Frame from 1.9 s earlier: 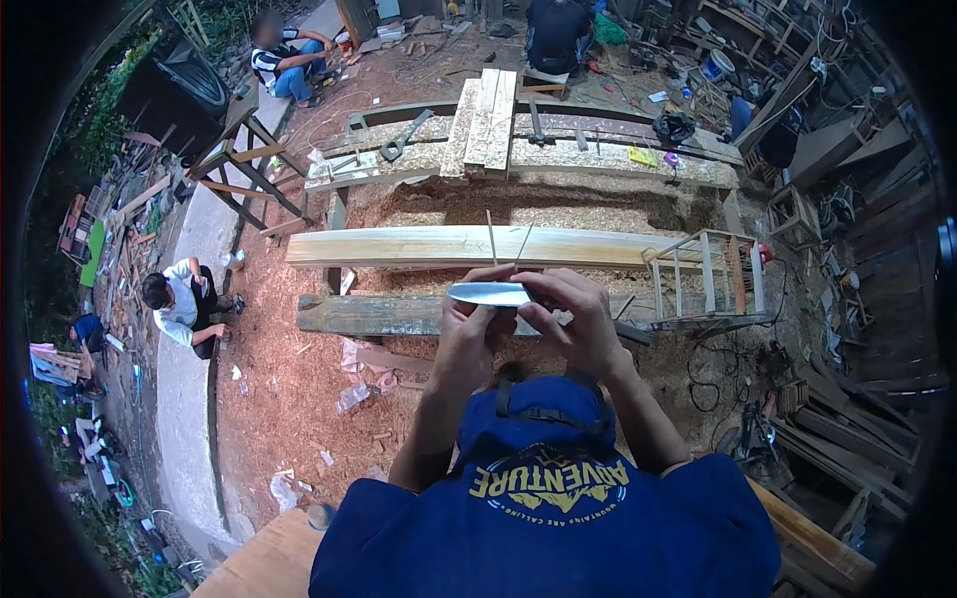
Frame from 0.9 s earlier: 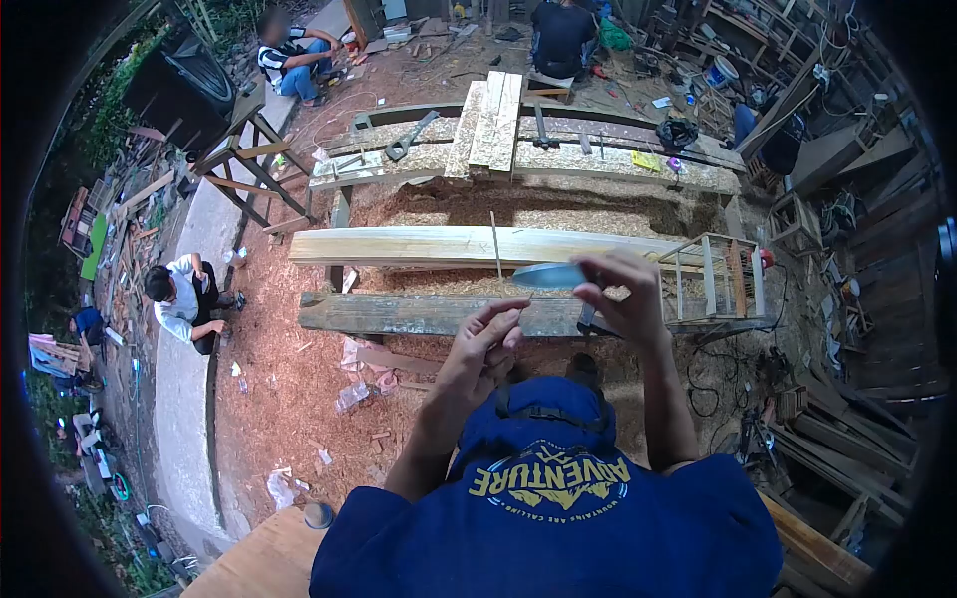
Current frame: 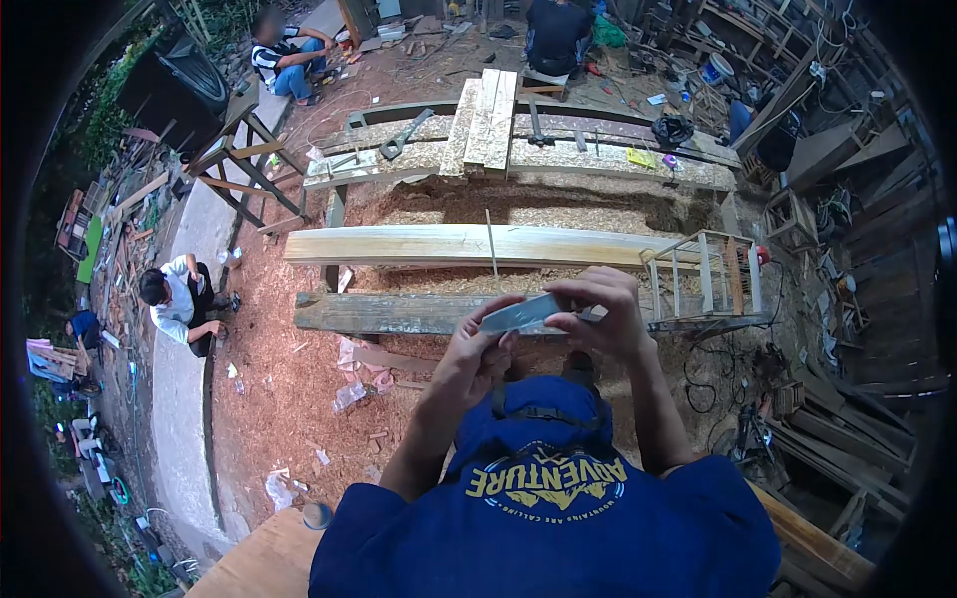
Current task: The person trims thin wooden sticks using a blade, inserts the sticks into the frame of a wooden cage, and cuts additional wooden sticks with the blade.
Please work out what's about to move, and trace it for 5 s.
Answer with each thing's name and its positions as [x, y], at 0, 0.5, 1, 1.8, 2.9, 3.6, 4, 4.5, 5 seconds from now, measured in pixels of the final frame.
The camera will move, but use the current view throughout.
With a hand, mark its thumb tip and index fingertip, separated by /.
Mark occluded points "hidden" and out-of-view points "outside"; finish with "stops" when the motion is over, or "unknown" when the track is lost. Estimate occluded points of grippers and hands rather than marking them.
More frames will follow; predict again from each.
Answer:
steel-bladed knife: [543, 309] [528, 315] [541, 302] [521, 311] [523, 303] [549, 291] [534, 313] stops
thin wooden stick: hidden hidden hidden [513, 293] hidden [477, 322] [505, 345] [512, 304] [682, 313]
left hand: [504, 320]/[516, 294] [507, 316]/[518, 294] [503, 317]/[518, 300] [498, 321]/[506, 297] [492, 315]/[505, 297] [476, 306]/[484, 301] [493, 312]/[493, 312] [512, 294]/[516, 294] [666, 318]/[670, 311]
right hand: [544, 326]/[551, 289] [538, 316]/[544, 288] [548, 308]/[548, 281] [520, 325]/[529, 293] [522, 311]/[532, 284] [549, 295]/[554, 283] [538, 317]/[540, 303] [524, 291]/[525, 285] [705, 308]/[710, 301]

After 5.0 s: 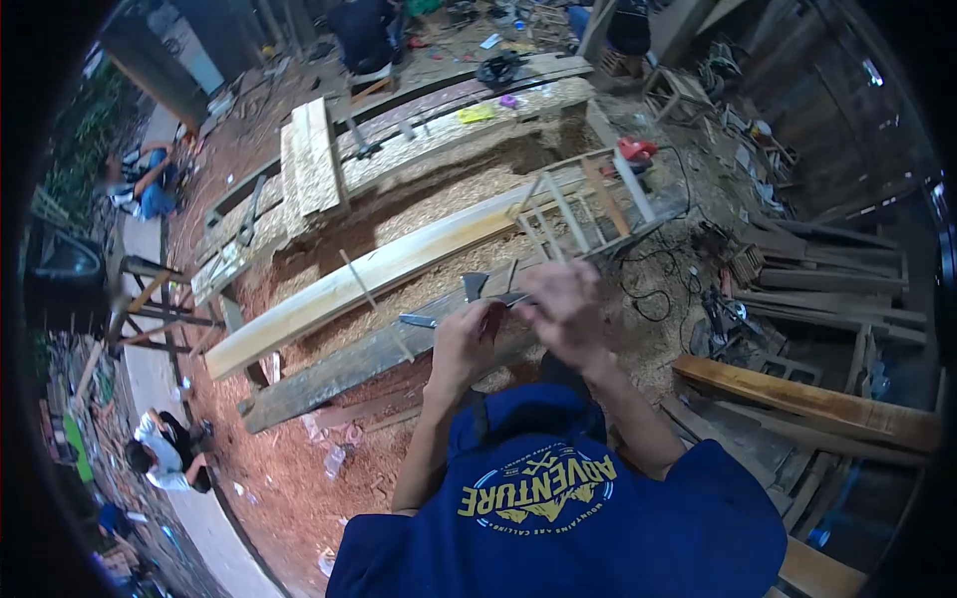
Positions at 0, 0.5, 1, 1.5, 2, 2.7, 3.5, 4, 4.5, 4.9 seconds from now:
thin wooden stick: [508, 305] [677, 251] [685, 202] [638, 194] [640, 167] [693, 132] [703, 128] [696, 117] stops
wooden cage frame with thin bars: [580, 209] [580, 209] [580, 209] [584, 210] [585, 208] [608, 173] [613, 162] [614, 158] [616, 144] [614, 143]
left hand: [497, 316]/[498, 306] [671, 260]/[666, 253] [636, 216]/[628, 219] [635, 212]/[614, 210] [630, 181]/[621, 181] [686, 155]/[671, 161] [699, 138]/[686, 141] [698, 132]/[686, 132] [699, 123]/[691, 122] [698, 121]/[690, 120]
right hand: [533, 288]/[534, 279] [681, 260]/[681, 251] [682, 200]/[679, 198] [646, 190]/[645, 190] [653, 167]/[650, 163] [697, 132]/[697, 128] [705, 126]/[705, 121] [702, 118]/[702, 115] [699, 112]/[697, 108] [694, 115]/[692, 112]

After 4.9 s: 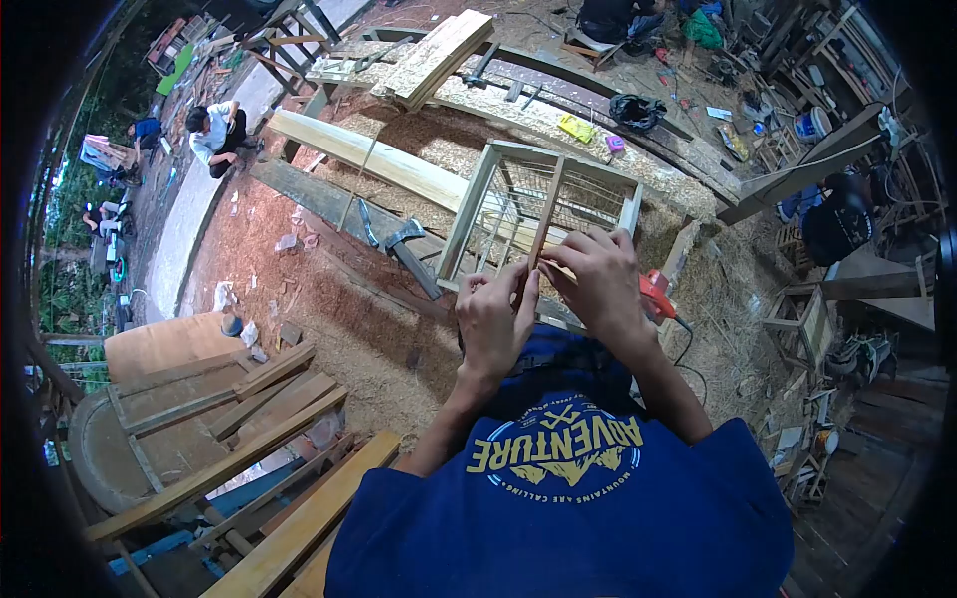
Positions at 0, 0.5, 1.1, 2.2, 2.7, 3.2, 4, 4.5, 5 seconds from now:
thin wooden stick: [535, 260] [523, 253] [507, 279] hidden hidden hidden hidden [472, 253] hidden
wooden cage frame with thin bars: [540, 232] [510, 235] [509, 254] stops
left hand: [535, 274]/[529, 264] [502, 262]/[494, 255] [501, 284]/[496, 275] [460, 252]/[453, 237] [459, 252]/[453, 238] [459, 252]/[452, 238] [459, 253]/[453, 239] [459, 253]/[454, 233] [521, 291]/[529, 280]
right hand: [547, 267]/[553, 262] [532, 257]/[542, 255] [517, 281]/[525, 277] [483, 254]/[484, 256] [479, 251]/[483, 253] [477, 249]/[480, 250] [474, 249]/[476, 248] [482, 254]/[485, 248] [551, 310]/[555, 309]

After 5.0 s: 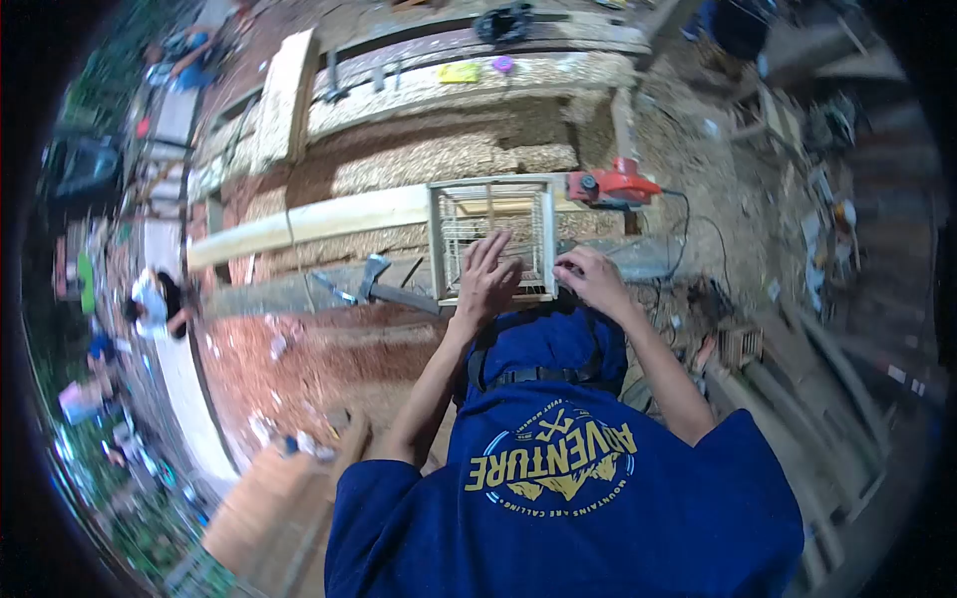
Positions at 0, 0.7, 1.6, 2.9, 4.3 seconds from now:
wooden cage frame with thin bars: [492, 242] [484, 251] [475, 252] [494, 245] [503, 266]
left hand: [518, 271]/[519, 256] [473, 281]/[423, 231] [440, 265]/[422, 229] [424, 268]/[418, 260] [434, 235]/[391, 204]
right hand: [558, 271]/[560, 266] [478, 279]/[478, 268] [477, 275]/[483, 264] [555, 265]/[557, 262] [519, 201]/[518, 204]

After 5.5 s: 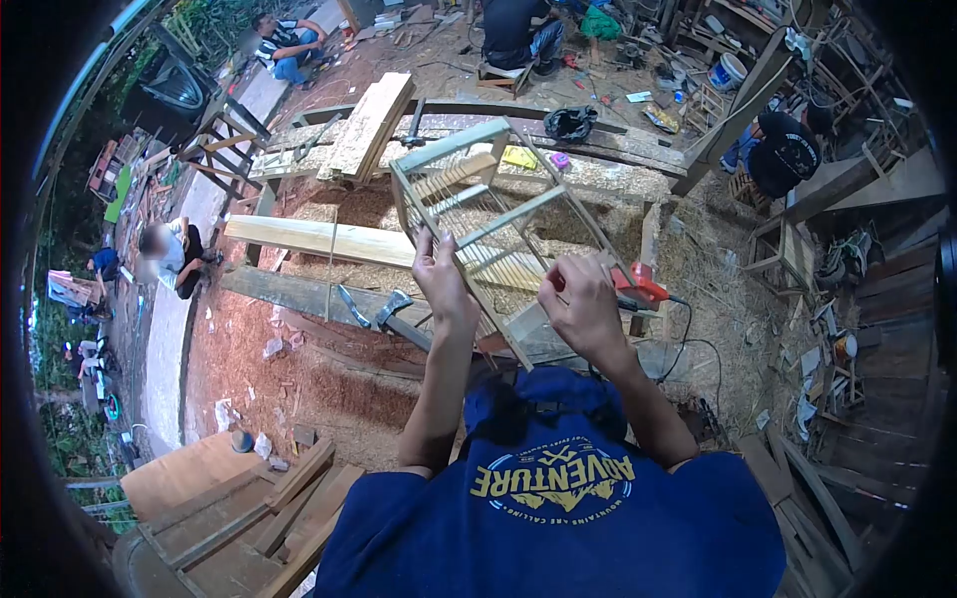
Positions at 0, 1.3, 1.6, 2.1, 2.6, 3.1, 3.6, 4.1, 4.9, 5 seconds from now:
thin wooden stick: hidden hidden hidden hidden hidden hidden [581, 245] [600, 291] [543, 261] [545, 244]
wooden cage frame with thin bars: [511, 247] [521, 314] [521, 326] [520, 331] [522, 328] [523, 330] [524, 314] [515, 304] [545, 273] [539, 277]
left hand: [445, 231]/[441, 216] [446, 271]/[473, 270] [445, 278]/[471, 281] [451, 281]/[470, 280] [459, 276]/[480, 279] [462, 270]/[481, 277] [466, 266]/[474, 273] [442, 274]/[454, 281] [517, 238]/[533, 254] [529, 242]/[532, 263]
right hand: [547, 281]/[555, 281] [540, 275]/[548, 274] [522, 280]/[530, 281] [520, 275]/[530, 276] [547, 267]/[554, 264] [552, 268]/[559, 269] [588, 259]/[596, 258] [611, 276]/[600, 277] [562, 242]/[554, 246] [563, 244]/[556, 249]

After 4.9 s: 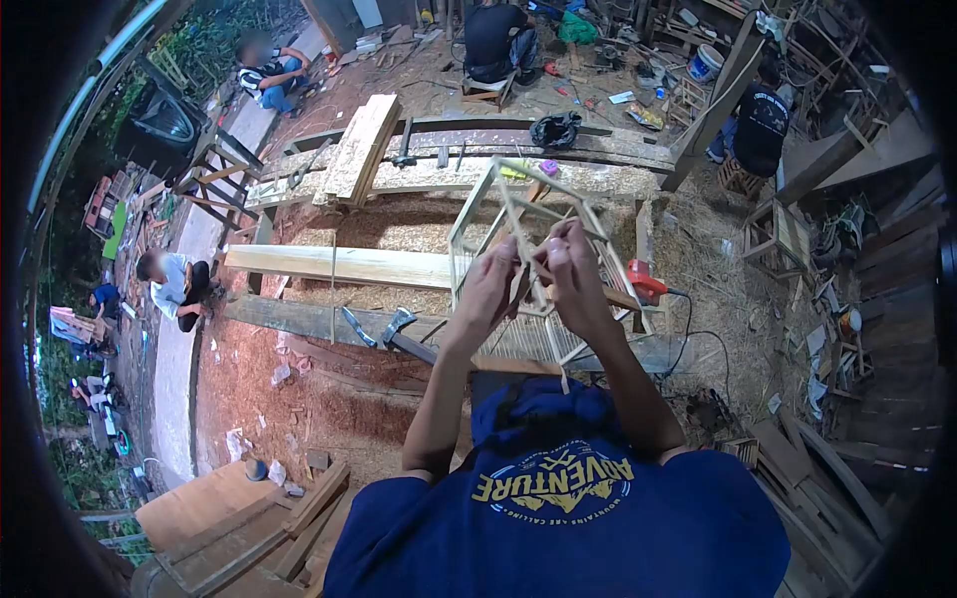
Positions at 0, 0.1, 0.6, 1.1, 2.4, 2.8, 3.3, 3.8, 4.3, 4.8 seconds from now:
thin wooden stick: [538, 260] [539, 244] [566, 237] [567, 246] [578, 263] [578, 273] [524, 306] [530, 316] [536, 319] [544, 313]
wooden cage frame with thin bars: [541, 272] [536, 276] [512, 293] [522, 325] [522, 272] [491, 270] [473, 307] [479, 317] [488, 317] [495, 313]
left hand: [512, 241]/[529, 256] [523, 245]/[528, 265] [427, 267]/[443, 303] [434, 300]/[453, 295] [508, 239]/[499, 224] [488, 248]/[481, 247] [474, 281]/[469, 258] [484, 296]/[479, 275] [494, 293]/[491, 273] [500, 288]/[495, 269]
right hand: [554, 240]/[548, 245] [555, 242]/[550, 248] [574, 236]/[577, 243] [576, 240]/[569, 248] [584, 280]/[588, 284] [597, 277]/[592, 276] [548, 319]/[548, 307] [557, 333]/[560, 322] [560, 341]/[559, 331] [571, 329]/[573, 319]

